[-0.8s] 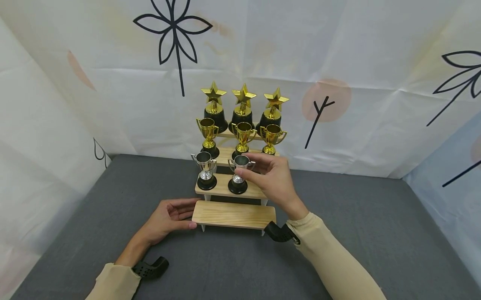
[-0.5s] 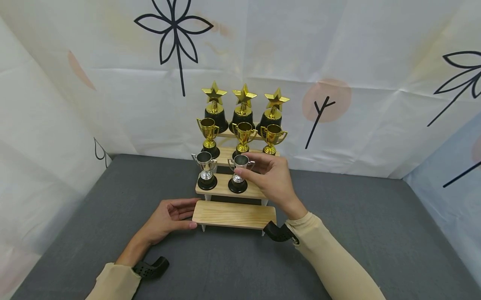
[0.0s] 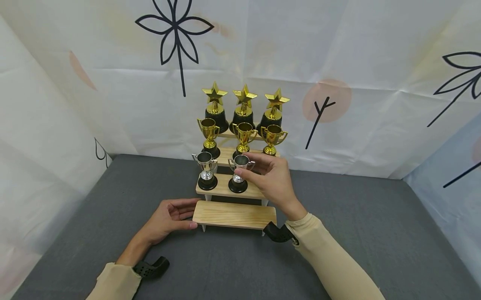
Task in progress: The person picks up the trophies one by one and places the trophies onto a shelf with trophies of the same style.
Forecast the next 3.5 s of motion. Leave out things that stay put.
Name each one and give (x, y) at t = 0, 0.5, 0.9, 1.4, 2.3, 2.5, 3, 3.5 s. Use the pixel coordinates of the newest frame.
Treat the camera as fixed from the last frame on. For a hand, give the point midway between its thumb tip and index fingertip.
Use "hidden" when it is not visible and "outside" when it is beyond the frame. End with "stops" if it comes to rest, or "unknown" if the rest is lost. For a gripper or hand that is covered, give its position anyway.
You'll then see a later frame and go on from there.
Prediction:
right hand: (238, 163) (240, 163) (245, 164) (259, 171) (287, 184) (294, 185) (314, 191) (326, 190)

